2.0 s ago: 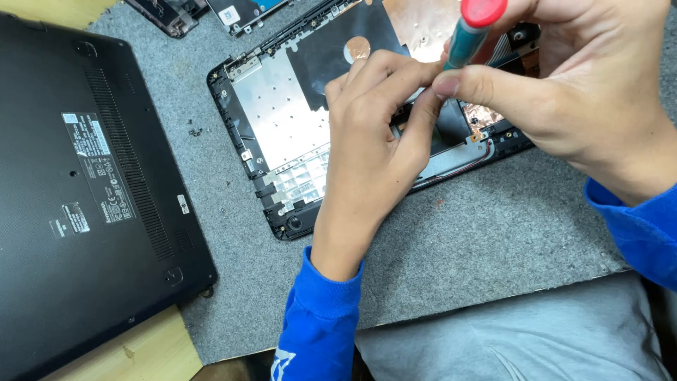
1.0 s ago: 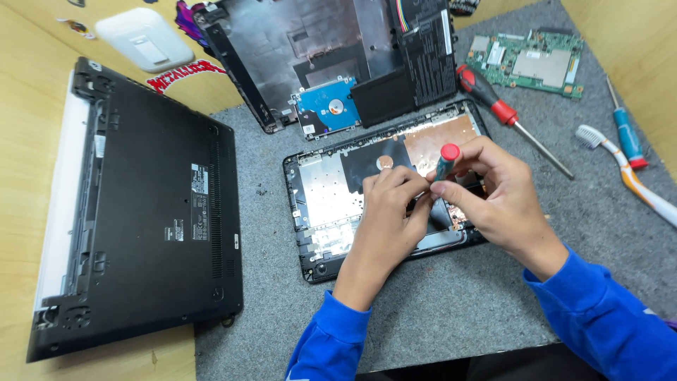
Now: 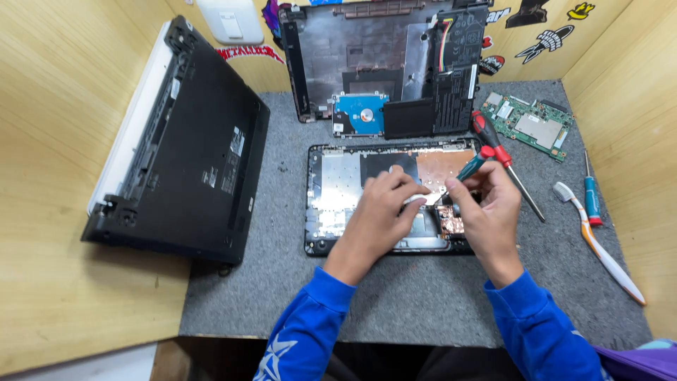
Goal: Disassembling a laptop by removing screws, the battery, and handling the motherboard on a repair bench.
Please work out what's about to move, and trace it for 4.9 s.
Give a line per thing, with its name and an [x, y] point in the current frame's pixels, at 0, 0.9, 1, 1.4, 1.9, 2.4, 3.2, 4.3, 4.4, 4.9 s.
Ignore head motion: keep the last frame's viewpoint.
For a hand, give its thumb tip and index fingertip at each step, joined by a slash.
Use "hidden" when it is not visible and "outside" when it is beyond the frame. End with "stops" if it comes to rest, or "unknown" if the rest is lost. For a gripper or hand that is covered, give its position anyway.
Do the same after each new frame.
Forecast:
teal precision screwdriver with red cap: [469, 170] [495, 147] [500, 139] [486, 157] [495, 154] [473, 154] [467, 158] [505, 139] [512, 150] [518, 167]
open laptop chassis with silver and copper lining: [394, 199] [394, 199] [394, 199] [394, 199] [394, 199] [394, 199] [394, 199] [402, 185] stops
right hand: [449, 180]/[461, 174] [488, 159]/[499, 149] [482, 156]/[496, 144] [464, 165]/[474, 155] [478, 164]/[493, 156] [468, 164]/[479, 155] [461, 176]/[471, 168] [501, 156]/[509, 148] [510, 160]/[518, 156] [511, 177]/[522, 173]

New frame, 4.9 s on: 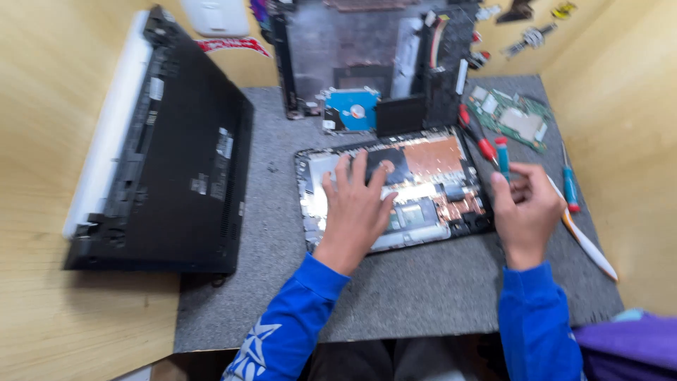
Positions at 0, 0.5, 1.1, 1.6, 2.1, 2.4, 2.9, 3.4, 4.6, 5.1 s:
teal precision screwdriver with red cap: [504, 163] [494, 163] [491, 179] [504, 192] stops
black L-shaped laptop battery: [439, 89] [439, 89] [439, 89] [439, 89] [439, 89] [439, 89] [439, 89] [439, 89] [441, 84] [443, 128]
large red and black screwdriver: [486, 148] [486, 148] [486, 148] [486, 148] [486, 148] [504, 144] [507, 138] [506, 138] hidden [497, 147]
left hand: [390, 191]/[380, 166] [382, 181]/[342, 146] [356, 168]/[334, 156] [281, 150]/[281, 147] [327, 161]/[308, 141] [366, 178]/[352, 147] [369, 191]/[364, 166] [368, 194]/[362, 170] [354, 177]/[345, 151] [357, 174]/[350, 148]
right hand: [496, 172]/[506, 167] [491, 172]/[497, 164] [496, 185]/[503, 198] [505, 176]/[512, 174] [495, 151]/[502, 141] [516, 149]/[516, 138] [493, 133]/[499, 127] [502, 147]/[506, 141] [443, 89]/[459, 62] [451, 129]/[466, 120]

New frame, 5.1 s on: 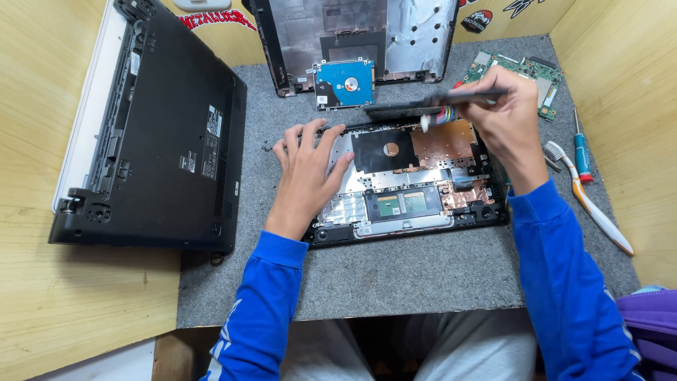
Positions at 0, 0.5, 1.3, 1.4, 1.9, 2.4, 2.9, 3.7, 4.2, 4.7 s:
black L-shaped laptop battery: [439, 103] [429, 138] [380, 98] [383, 106] [375, 112] [373, 174] [359, 196] [353, 195] stops
left hand: [350, 154]/[343, 128] [363, 113]/[354, 93] [327, 123]/[315, 117] [325, 121]/[319, 118] [320, 116]/[330, 114] [289, 144]/[362, 126] [305, 128]/[300, 144] [303, 140]/[303, 143] [332, 201]/[309, 141] [332, 200]/[308, 142]
right hand: [448, 103]/[463, 92] [442, 113]/[446, 120] [447, 119]/[437, 104] [444, 123]/[435, 102] [435, 126]/[433, 97] [432, 162]/[436, 153] [448, 204]/[402, 182] [417, 196]/[405, 172] [409, 216]/[392, 170] [409, 215]/[396, 180]

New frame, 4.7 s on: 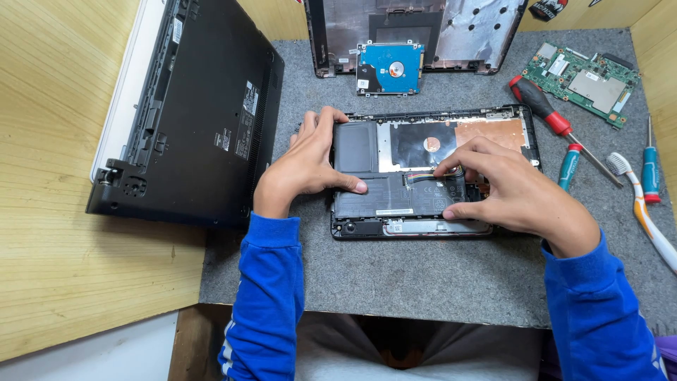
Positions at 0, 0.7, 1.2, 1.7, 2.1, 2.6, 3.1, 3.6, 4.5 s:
black L-shaped laptop battery: [387, 190] [389, 190] [385, 191] [386, 190] [391, 189] [394, 190] [391, 186] [394, 179] [402, 178]
left hand: [364, 193]/[345, 129] [365, 184]/[346, 126] [370, 165]/[352, 122] [369, 146]/[356, 115] [370, 141]/[360, 117] [358, 129]/[357, 118] [341, 126]/[345, 107] [348, 123]/[343, 93] [350, 111]/[357, 95]
right hand: [445, 218]/[435, 180] [444, 218]/[432, 179] [443, 206]/[433, 174] [460, 192]/[460, 179] [472, 181]/[470, 177] [476, 173]/[477, 170] [468, 164]/[490, 168] [475, 154]/[499, 153] [479, 143]/[484, 127]

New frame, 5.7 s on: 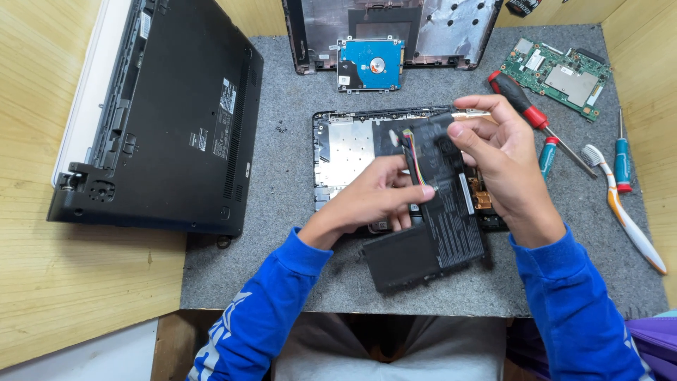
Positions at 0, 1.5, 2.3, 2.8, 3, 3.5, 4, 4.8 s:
black L-shaped laptop battery: [439, 217] [400, 177] [385, 138] [373, 174] [380, 178] [380, 175] [376, 183] [374, 186]
left hand: [432, 191]/[434, 179] [400, 179]/[409, 166] [283, 113]/[361, 86] [341, 131]/[328, 91] [345, 138]/[334, 95] [331, 126]/[320, 95] [331, 134]/[321, 106] [329, 132]/[321, 109]
right hand: [452, 122]/[462, 102] [462, 136]/[447, 108] [460, 144]/[467, 111] [433, 162]/[435, 152] [436, 162]/[435, 151] [443, 155]/[443, 140] [423, 178]/[426, 155] [428, 176]/[426, 161]

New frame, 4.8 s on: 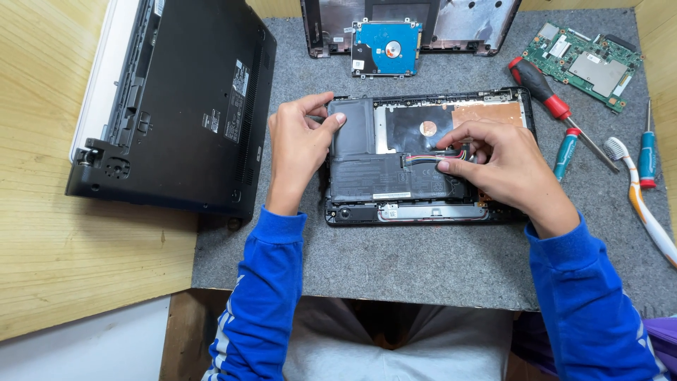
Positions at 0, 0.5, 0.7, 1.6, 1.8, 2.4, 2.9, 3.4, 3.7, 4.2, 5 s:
black L-shaped laptop battery: [384, 173] [389, 172] [389, 168] [392, 132] [395, 127] [409, 106] [396, 143] [394, 150] [434, 99] [417, 116] [494, 108]
left hand: [340, 116]/[333, 92] [346, 116]/[341, 92] [348, 115]/[342, 83] [358, 131]/[358, 105] [359, 128]/[355, 106] [395, 142]/[383, 80] [373, 120]/[366, 139] [374, 98]/[399, 80] [369, 90]/[375, 76] [366, 117]/[375, 99] [405, 115]/[398, 81]
right hand: [440, 164]/[439, 148] [445, 164]/[441, 149] [447, 163]/[440, 140] [457, 155]/[452, 125] [468, 155]/[459, 127] [485, 109]/[491, 126] [496, 113]/[494, 92] [423, 180]/[417, 138] [420, 149]/[432, 132] [489, 107]/[520, 74] [546, 93]/[555, 67]

